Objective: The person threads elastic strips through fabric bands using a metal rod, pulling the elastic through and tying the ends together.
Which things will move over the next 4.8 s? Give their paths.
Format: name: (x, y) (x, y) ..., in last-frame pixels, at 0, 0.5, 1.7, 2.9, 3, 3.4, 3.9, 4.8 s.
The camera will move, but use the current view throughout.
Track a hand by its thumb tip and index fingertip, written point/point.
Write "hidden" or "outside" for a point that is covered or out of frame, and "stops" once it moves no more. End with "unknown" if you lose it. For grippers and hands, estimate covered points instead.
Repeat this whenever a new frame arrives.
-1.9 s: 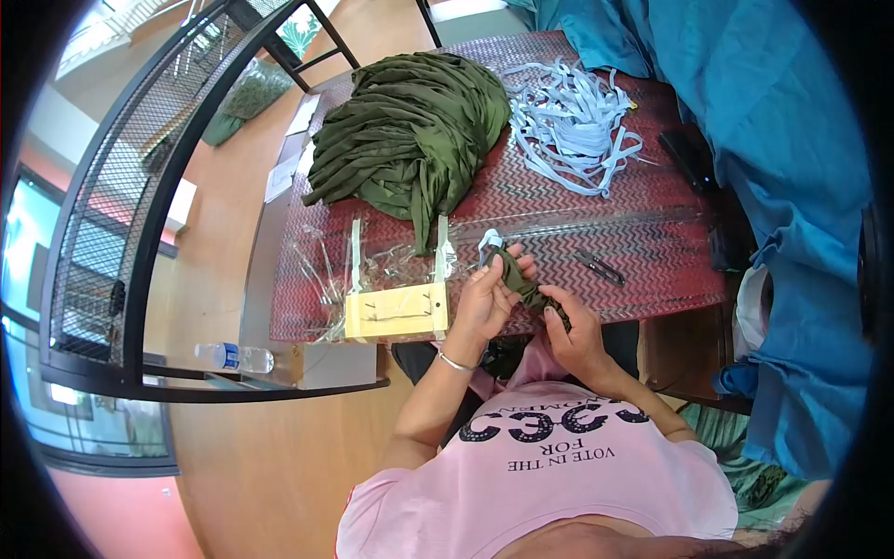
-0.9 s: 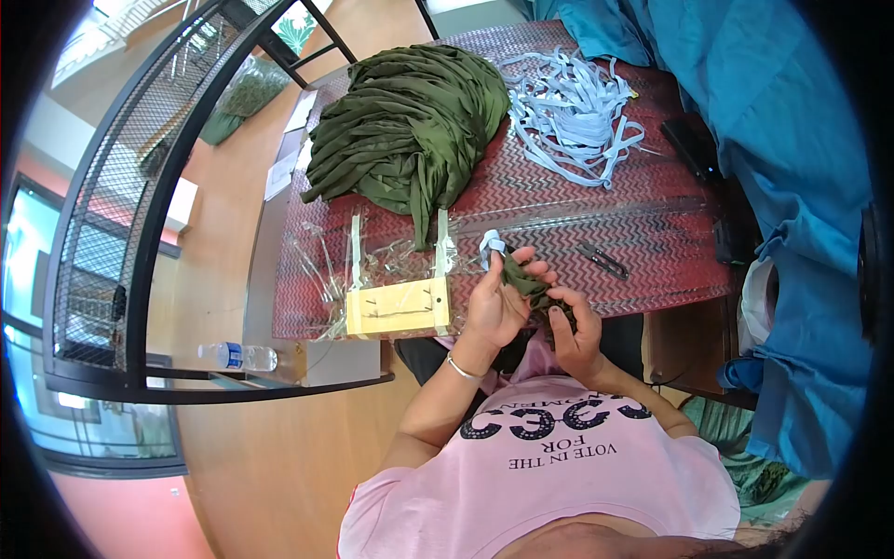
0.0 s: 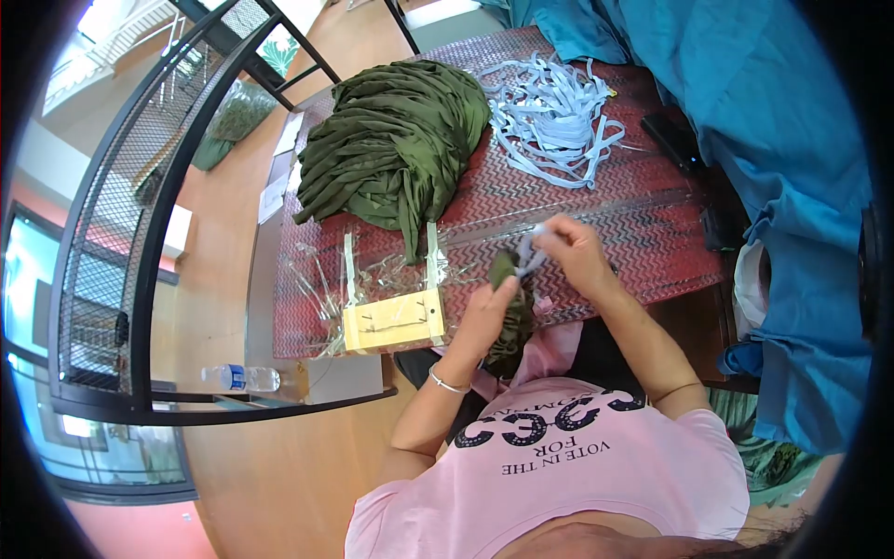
green fabric band: (513, 314) (507, 318) (547, 279) (542, 308) (539, 309) (551, 327) (527, 341) (512, 337)
light blue elastic strip with pink clip: (529, 252) (536, 257) (578, 239) (579, 270) (574, 277) (572, 280) (564, 291) (555, 291)
thin metal threading rod: hidden hidden (599, 217) (592, 245) (576, 253) (597, 238) (590, 224) hidden
left hand: (513, 278)/(520, 298) (507, 272)/(519, 298) (532, 322)/(530, 314) (537, 323)/(536, 288) (548, 317)/(544, 280) (543, 303)/(556, 301) (526, 312)/(530, 309) (516, 287)/(515, 288)
right hand: (539, 239)/(539, 241) (550, 223)/(551, 222) (597, 216)/(588, 229) (620, 201)/(610, 216) (598, 212)/(589, 228) (635, 184)/(623, 202) (620, 179)/(609, 194) (615, 218)/(615, 216)

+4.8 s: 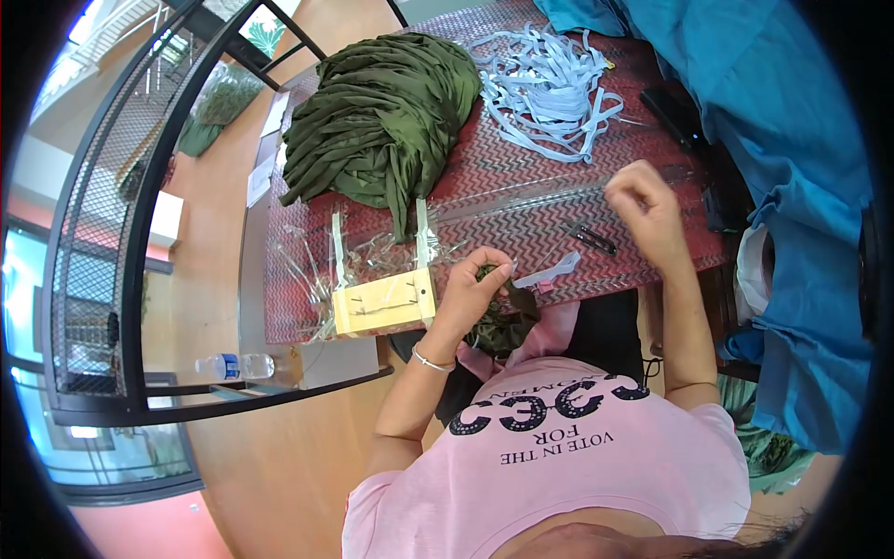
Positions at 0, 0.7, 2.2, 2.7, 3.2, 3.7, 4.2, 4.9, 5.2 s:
green fabric band: (506, 320) (525, 313) (514, 321) (507, 320) (490, 314) (497, 326) (499, 330) (497, 317) (507, 307)
light blue elastic strip with pink clip: (550, 271) (559, 277) (521, 280) (512, 273) (521, 250) (549, 289) (505, 291) (534, 188) (542, 198)
thin metal threading rod: hidden hidden (512, 255) hidden hidden hidden hidden (552, 237) (552, 237)
left hand: (509, 267)/(508, 268) (529, 280)/(526, 278) (505, 265)/(504, 265) (493, 261)/(495, 265) (477, 268)/(485, 276) (479, 267)/(480, 275) (495, 279)/(501, 287) (494, 277)/(499, 283) (507, 271)/(510, 275)
right hand: (616, 196)/(615, 194) (551, 222)/(553, 218) (520, 259)/(512, 254) (534, 258)/(532, 241) (542, 227)/(541, 220) (580, 329)/(531, 293) (514, 282)/(505, 273) (567, 109)/(567, 120) (585, 169)/(588, 155)

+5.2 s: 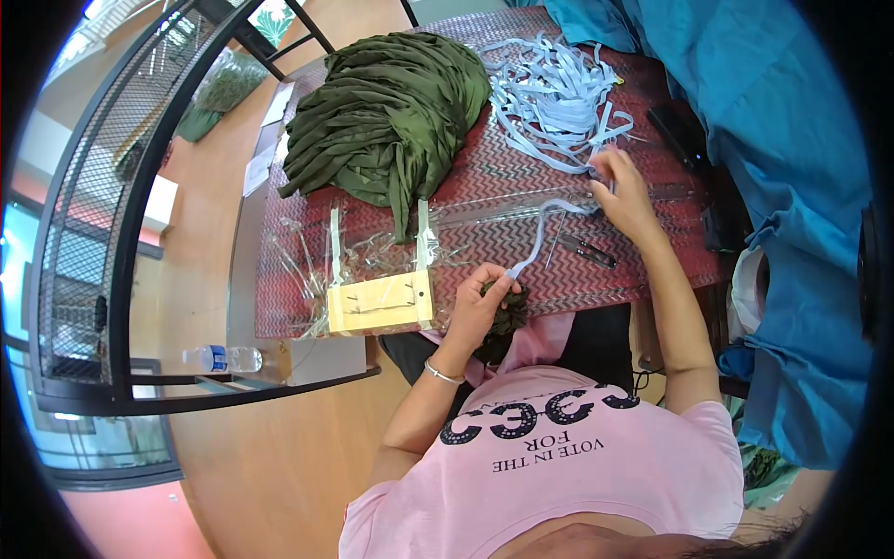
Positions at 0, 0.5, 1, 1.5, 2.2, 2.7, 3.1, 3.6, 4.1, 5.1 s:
green fabric band: (507, 314) (514, 314) (521, 317) (525, 318) (534, 318) (520, 310) (550, 333) (539, 326) (531, 322) (502, 325)
light blue elastic strip with pink clip: (548, 208) (543, 215) (549, 219) (554, 225) (566, 219) stops
small black thread snips: (587, 250) (588, 239) (555, 300) (544, 302) (612, 241) stops
left hand: (510, 278)/(512, 282) (514, 292)/(516, 292) (527, 297)/(527, 296) (531, 305)/(531, 304) (539, 303)/(540, 303) (513, 285)/(519, 288) (547, 308)/(552, 309) (534, 291)/(543, 304) (528, 309)/(528, 295) (495, 288)/(491, 284)
right hand: (593, 182)/(596, 168) (592, 251)/(604, 245) (569, 297)/(568, 326) (558, 298)/(561, 324) (553, 298)/(550, 292) (581, 280)/(582, 280) (548, 283)/(551, 278) (561, 284)/(562, 280) (551, 300)/(550, 284) (508, 330)/(517, 317)

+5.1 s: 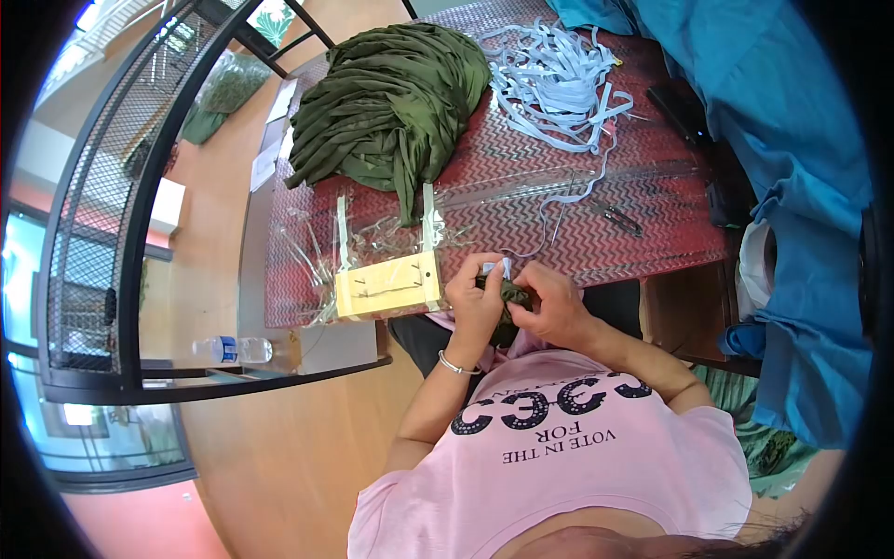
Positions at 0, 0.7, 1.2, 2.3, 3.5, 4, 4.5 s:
green fabric band: (508, 300) (518, 374) (504, 417) hidden hidden hidden hidden
light blue elastic strip with pink clip: (573, 198) (573, 198) (573, 198) (573, 198) (581, 243) (576, 260) (580, 252)
left hand: (501, 264)/(496, 259) (515, 348)/(510, 342) (505, 398)/(504, 396) (519, 255)/(516, 250) (552, 314)/(554, 316) (555, 314)/(556, 315) (534, 306)/(536, 304)
right hand: (514, 304)/(523, 291) (522, 350)/(526, 353) (525, 405)/(535, 401) (566, 258)/(567, 250) (574, 181)/(585, 182) (555, 223)/(559, 222) (535, 210)/(523, 206)

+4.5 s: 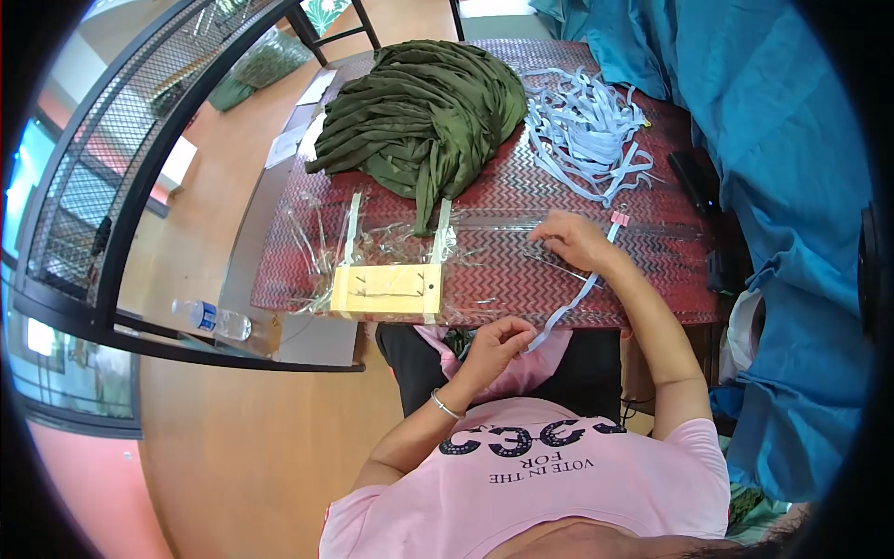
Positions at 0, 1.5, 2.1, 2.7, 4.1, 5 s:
light blue elastic strip with pink clip: (581, 293) (596, 289) (582, 294) (607, 251) (597, 250) (587, 258)
thin metal threading rod: (555, 266) (559, 338) (561, 252) (543, 298) (550, 307) (537, 336)
left hand: (532, 335)/(534, 335) (540, 299)/(553, 305) (527, 289)/(531, 281) (531, 277)/(526, 273) (553, 292)/(557, 294) (546, 292)/(548, 300)
right hand: (548, 245)/(538, 239) (545, 286)/(536, 281) (573, 254)/(579, 251) (558, 278)/(563, 277) (567, 280)/(568, 274) (559, 280)/(551, 276)

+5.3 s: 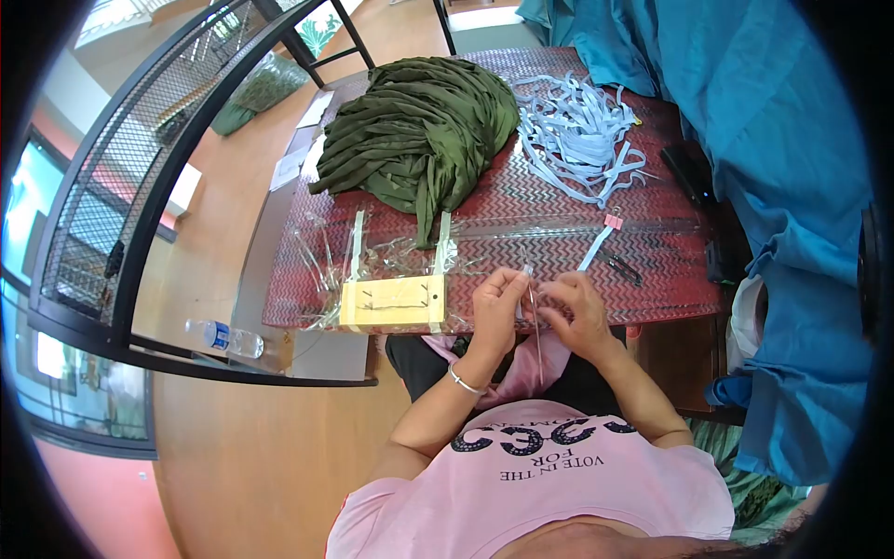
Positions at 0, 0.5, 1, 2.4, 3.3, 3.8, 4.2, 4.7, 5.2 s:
light blue elastic strip with pink clip: (590, 256) (580, 294) (618, 293) (608, 269) (605, 290) (597, 297) (598, 289) (606, 285) (612, 278)
thin metal threading rod: (538, 333) (733, 219) (695, 218) (573, 307) (512, 302) (512, 303) hidden hidden hidden
green fabric band: hidden hidden (427, 172) (489, 281) (483, 283) (478, 291) (494, 286) (530, 282) (536, 277)
left hand: (523, 273)/(529, 282) (552, 284)/(552, 283) (420, 142)/(425, 148) (514, 294)/(526, 284) (471, 286)/(490, 272) (510, 320)/(520, 314) (535, 326)/(537, 322) (524, 283)/(528, 293) (568, 314)/(568, 315)
right hand: (544, 308)/(549, 279) (715, 236)/(699, 235) (700, 248)/(689, 245) (576, 310)/(579, 311) (551, 321)/(536, 307) (535, 330)/(521, 312) (550, 317)/(538, 298) (578, 315)/(567, 298) (582, 302)/(573, 283)

